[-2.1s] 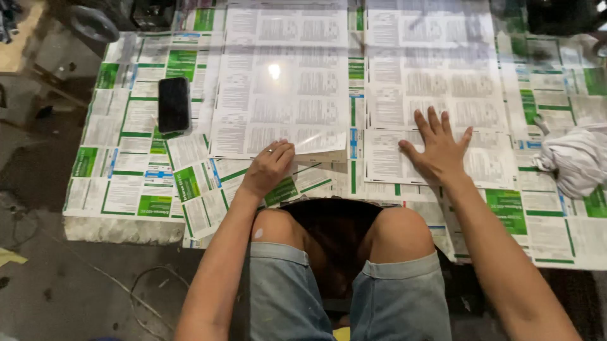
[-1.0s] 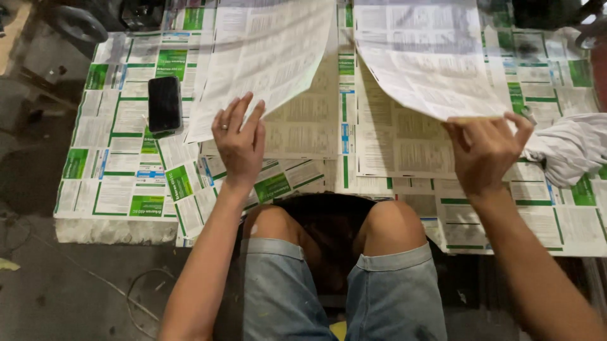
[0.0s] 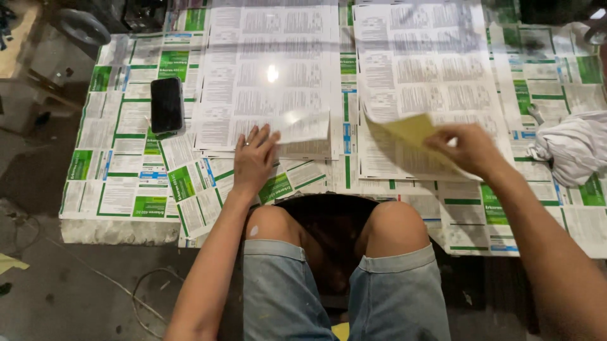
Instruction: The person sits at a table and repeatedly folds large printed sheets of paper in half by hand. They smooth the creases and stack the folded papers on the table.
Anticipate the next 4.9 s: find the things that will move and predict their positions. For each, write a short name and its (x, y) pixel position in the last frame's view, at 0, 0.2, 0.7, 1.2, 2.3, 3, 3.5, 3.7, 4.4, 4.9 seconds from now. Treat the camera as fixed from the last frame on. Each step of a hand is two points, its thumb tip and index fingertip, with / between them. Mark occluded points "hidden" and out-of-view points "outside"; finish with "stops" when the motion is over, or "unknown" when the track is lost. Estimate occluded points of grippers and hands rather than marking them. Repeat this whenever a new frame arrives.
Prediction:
large printed sheet: (270, 71) (263, 65) (274, 62) (270, 44) hidden hidden hidden hidden hidden hidden
large printed sheet: (297, 135) (297, 135) (297, 135) (297, 135) (251, 81) (254, 89) (264, 87) (269, 87) (268, 59) (278, 37)
large printed sheet: (432, 81) (460, 76) (448, 96) (443, 86) (426, 65) (421, 5) hidden hidden hidden hidden
large printed sheet: hidden hidden hidden hidden (407, 163) (435, 99) (429, 87) (429, 86) (427, 81) (430, 86)
left hand: (274, 148)/(278, 134) (267, 140)/(269, 122) (280, 131)/(285, 117) (289, 135)/(283, 114) (284, 154)/(284, 147) (278, 143)/(277, 141) (274, 158)/(276, 149) (274, 159)/(276, 150) (279, 127)/(281, 120) (298, 145)/(290, 121)
right hand: (428, 155)/(427, 152) (458, 133)/(449, 126) (420, 181)/(412, 161) (424, 185)/(435, 155) (408, 129)/(423, 93) (434, 169)/(421, 152) (426, 171)/(423, 162) (419, 173)/(417, 161) (417, 173)/(416, 158) (413, 177)/(418, 157)

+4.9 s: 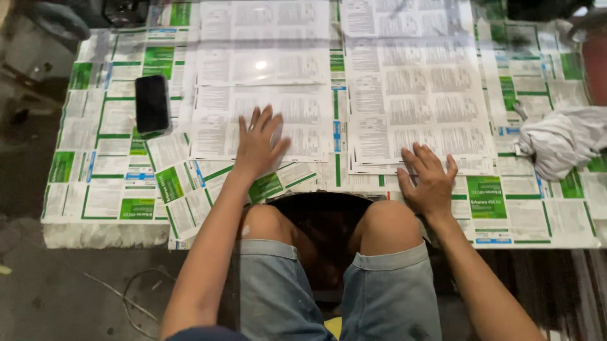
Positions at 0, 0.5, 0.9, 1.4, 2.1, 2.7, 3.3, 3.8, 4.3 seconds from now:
large printed sheet: (285, 114) (285, 114) (285, 114) (285, 114) (285, 114) (263, 81) (267, 73) (265, 64) (263, 68)
large printed sheet: (415, 81) (413, 81) (417, 73) (412, 53) hidden hidden hidden hidden hidden
large printed sheet: hidden hidden (379, 152) (379, 152) (417, 84) (416, 85) (415, 84) (452, 83) (421, 90)
left hand: (287, 141)/(279, 117) (288, 163)/(273, 142) (292, 163)/(279, 146) (291, 161)/(280, 148) (282, 151)/(285, 138) (284, 144)/(285, 141) (279, 121)/(277, 118) (277, 123)/(273, 129) (282, 135)/(289, 124)
right hand: (401, 171)/(405, 151) (396, 173)/(403, 148) (389, 155)/(403, 122) (377, 151)/(388, 106) (406, 139)/(410, 138) (409, 135)/(412, 132) (407, 140)/(407, 136) (424, 146)/(418, 133) (396, 163)/(395, 148)

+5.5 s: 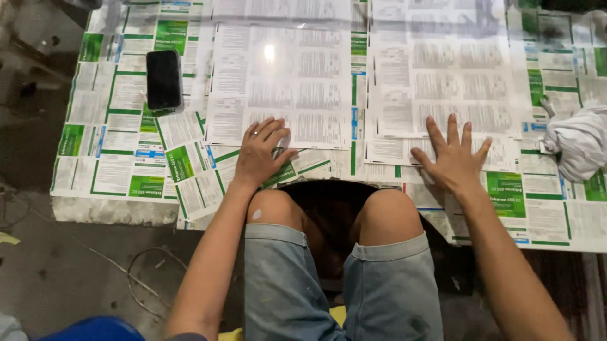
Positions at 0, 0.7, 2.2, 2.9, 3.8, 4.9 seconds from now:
large printed sheet: (280, 81) (280, 81) (279, 69) (278, 44) (285, 12) hidden
large printed sheet: (441, 62) (440, 38) hidden hidden hidden hidden
large printed sheet: hidden (441, 118) (446, 76) (445, 73) (443, 61) (437, 14)
left hand: (294, 152)/(286, 133) (291, 148)/(287, 138) (264, 136)/(265, 114) (281, 110)/(281, 94) (305, 147)/(295, 128) (298, 142)/(298, 131)
right hand: (412, 153)/(429, 118) (404, 112)/(426, 77) (421, 157)/(419, 148) (421, 158)/(416, 141) (423, 151)/(436, 125) (400, 137)/(415, 96)

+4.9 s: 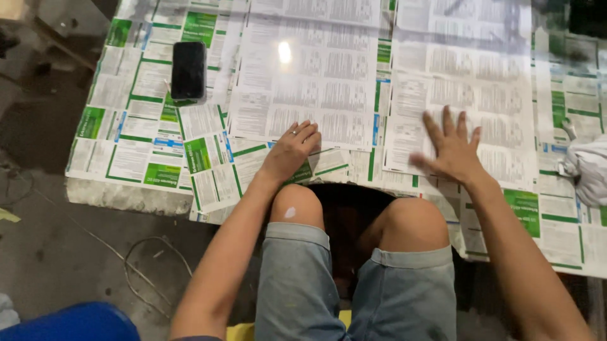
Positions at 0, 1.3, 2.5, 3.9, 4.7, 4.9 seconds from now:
large printed sheet: (306, 74) (302, 88) (311, 63) outside hidden hidden
large printed sheet: (460, 118) (476, 89) (476, 88) (467, 88) (466, 59) (471, 47)
left hand: (314, 146)/(316, 136) (303, 174)/(307, 141) (316, 128)/(315, 118) (320, 142)/(311, 128) stops
right hand: (415, 151)/(433, 112) (449, 169)/(446, 161) (450, 171)/(447, 161) (423, 184)/(440, 155) (417, 122)/(443, 90) (407, 156)/(427, 108)

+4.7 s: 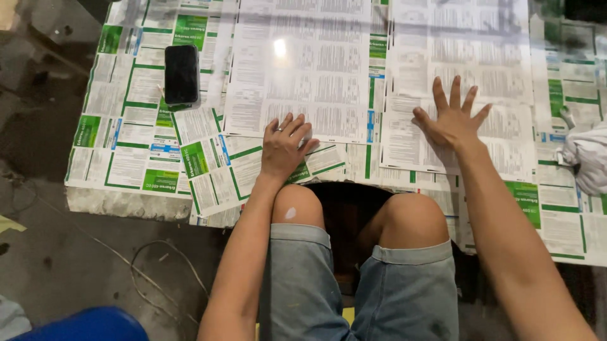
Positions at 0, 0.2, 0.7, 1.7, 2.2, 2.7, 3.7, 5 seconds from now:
large printed sheet: (299, 68) (299, 68) (299, 59) (289, 46) (304, 33) (303, 12) hidden hidden
large printed sheet: hidden hidden hidden (318, 122) (318, 122) (318, 122) (318, 122) (294, 63)
large printed sheet: (460, 47) (464, 34) hidden hidden hidden hidden hidden hidden
large printed sheet: (460, 137) (460, 137) (460, 137) (489, 82) (481, 67) (522, 65) (458, 57) (454, 20)
left hand: (316, 141)/(308, 126) (314, 141)/(310, 125) (299, 134)/(303, 129) (292, 111)/(300, 102) (307, 87)/(316, 77) (325, 151)/(318, 128) (323, 150)/(314, 132) (308, 126)/(310, 121)
right hand: (413, 113)/(438, 80) (404, 148)/(422, 98) (420, 176)/(420, 138) (433, 163)/(433, 161) (430, 152)/(446, 149) (472, 137)/(466, 133) (423, 131)/(439, 100) (425, 164)/(416, 140)

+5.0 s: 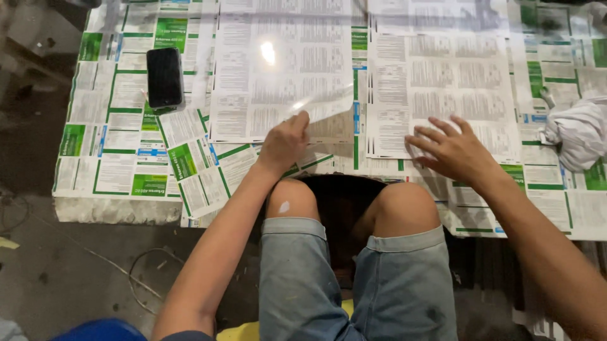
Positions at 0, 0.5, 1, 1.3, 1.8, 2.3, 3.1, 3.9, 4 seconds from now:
large printed sheet: (283, 68) (279, 53) (278, 65) (277, 55) (286, 39) (285, 25) hidden hidden hidden
large printed sheet: hidden (325, 112) (325, 112) (325, 112) (325, 112) (325, 112) (325, 112) (274, 79) (275, 73)
large printed sheet: (441, 95) (443, 76) (449, 77) (461, 83) (450, 85) (445, 84) (442, 47) hidden hidden
large printed sheet: hidden hidden hidden hidden hidden hidden (415, 132) (441, 86) (443, 80)
left hand: (300, 129)/(302, 124) (290, 84)/(291, 81) (292, 136)/(292, 126) (296, 119)/(295, 115) (315, 88)/(311, 66) (303, 151)/(300, 127) (310, 146)/(296, 117) (302, 148)/(301, 140) (300, 138)/(299, 137)
right hand: (419, 161)/(409, 138) (429, 153)/(420, 142) (441, 137)/(447, 135) (438, 143)/(434, 143) (431, 160)/(426, 152) (425, 159)/(423, 150) (415, 113)/(430, 83) (427, 144)/(424, 137) (433, 138)/(432, 134)

